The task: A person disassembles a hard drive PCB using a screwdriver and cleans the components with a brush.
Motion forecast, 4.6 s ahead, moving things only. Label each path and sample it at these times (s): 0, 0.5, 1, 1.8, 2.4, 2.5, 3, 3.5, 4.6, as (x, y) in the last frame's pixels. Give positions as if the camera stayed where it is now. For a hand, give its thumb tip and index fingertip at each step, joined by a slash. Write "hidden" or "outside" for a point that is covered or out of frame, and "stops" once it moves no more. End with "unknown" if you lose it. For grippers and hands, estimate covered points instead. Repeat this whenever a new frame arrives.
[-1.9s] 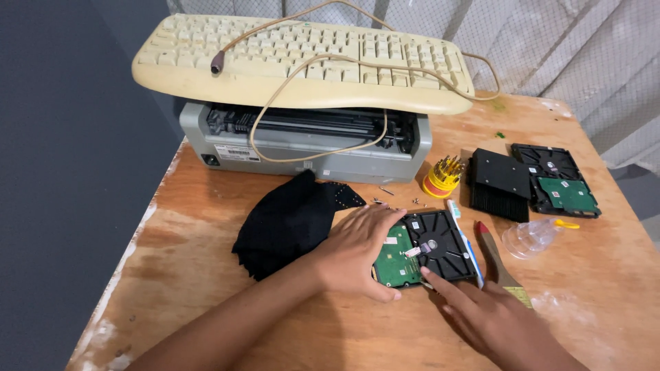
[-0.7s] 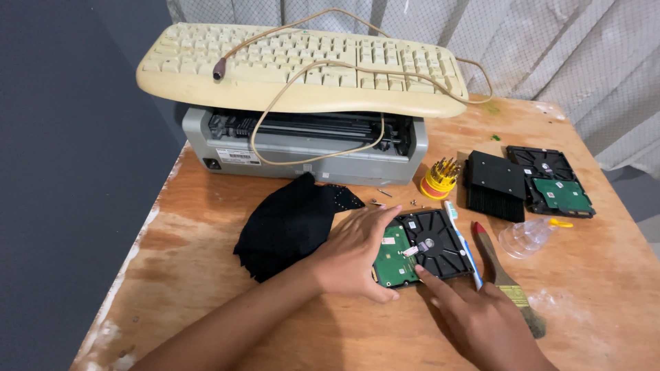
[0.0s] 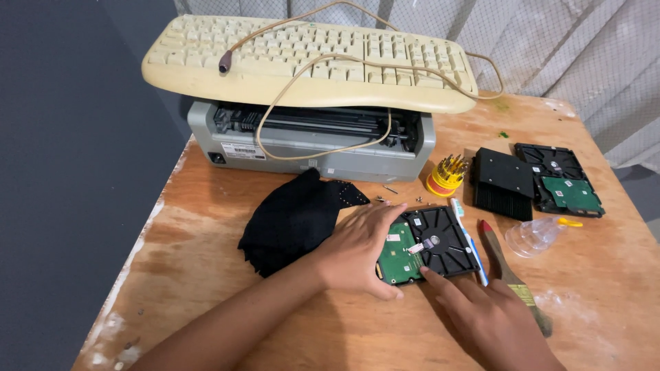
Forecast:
orange and black screwdriver: hidden (446, 290) hidden hidden (459, 292) (459, 284) (444, 286) (458, 293) (433, 254)
left hand: (399, 297)/(404, 207) (400, 298)/(405, 207) (401, 297)/(403, 204) (405, 289)/(399, 203) (405, 288)/(402, 204) (405, 290)/(401, 204) (403, 290)/(397, 201) (403, 291)/(401, 206) (404, 243)/(404, 239)
right hand: (441, 297)/(427, 272) (441, 303)/(431, 273) (442, 299)/(426, 269) (443, 301)/(428, 274) (452, 303)/(450, 274) (448, 296)/(456, 275) (431, 284)/(439, 277) (466, 302)/(451, 284) (431, 265)/(434, 249)

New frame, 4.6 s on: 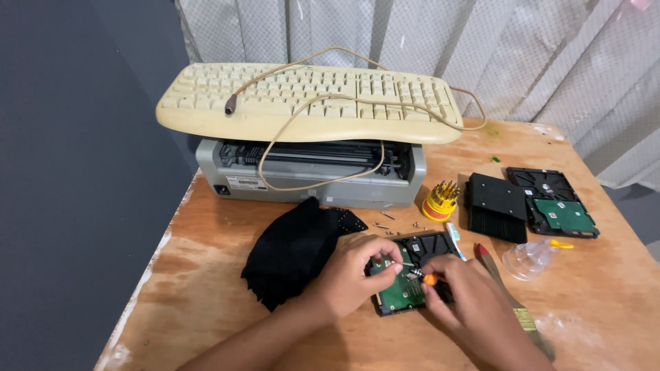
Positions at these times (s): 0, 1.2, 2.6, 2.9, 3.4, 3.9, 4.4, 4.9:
orange and black screwdriver: (427, 277) (423, 271) (449, 263) (445, 266) (430, 266) (436, 260) (463, 257) (457, 258)
left hand: (397, 267)/(396, 264) (395, 267)/(404, 260) (390, 319)/(399, 244) (407, 322)/(394, 245) (406, 323)/(402, 252) (405, 330)/(407, 250) (400, 304)/(414, 253) (404, 317)/(398, 243)
right hand: (425, 288)/(428, 273) (430, 284)/(424, 266) (450, 273)/(440, 260) (447, 275)/(436, 264) (447, 275)/(430, 266) (445, 266)/(433, 256) (460, 261)/(456, 245) (459, 264)/(455, 247)

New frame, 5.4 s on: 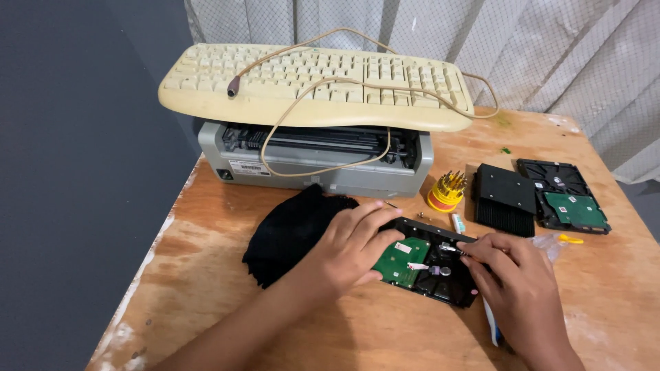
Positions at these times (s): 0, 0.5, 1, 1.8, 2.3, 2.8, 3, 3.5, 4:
orange and black screwdriver: (460, 250) (457, 255) (568, 264) (598, 360) stops
blue and white toothbrush: (489, 312) (489, 312) (489, 312) (491, 281) (469, 265) (457, 255) (456, 257) (465, 250) (454, 243)
left hand: (376, 280)/(397, 234) (364, 272)/(402, 246) (389, 259)/(386, 212) (388, 258)/(384, 214) (391, 259)/(387, 212) stops
right hand: (468, 258)/(465, 244) (467, 264)/(466, 255) (558, 270)/(559, 254) (487, 285)/(502, 292) (509, 283)/(497, 270) (494, 273)/(482, 258) (491, 274)/(479, 260) (504, 272)/(495, 254) (490, 266)/(482, 248)

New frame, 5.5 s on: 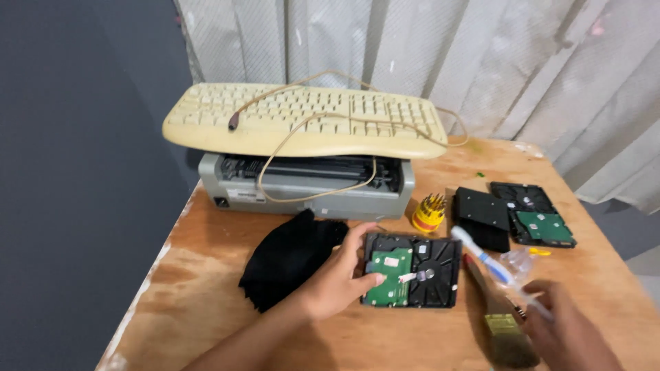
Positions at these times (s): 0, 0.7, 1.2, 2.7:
black hard drive with green circuit board: (411, 271) (401, 278) (407, 290) (390, 307)
blue and white toothbrush: (497, 270) (454, 288) stops
left hand: (381, 277)/(378, 228) (370, 279)/(361, 255) (373, 288)/(363, 255) (354, 290)/(349, 271)
right hand: (530, 317)/(528, 294) (479, 315)/(477, 295) (525, 321)/(522, 305) (385, 271)/(381, 279)

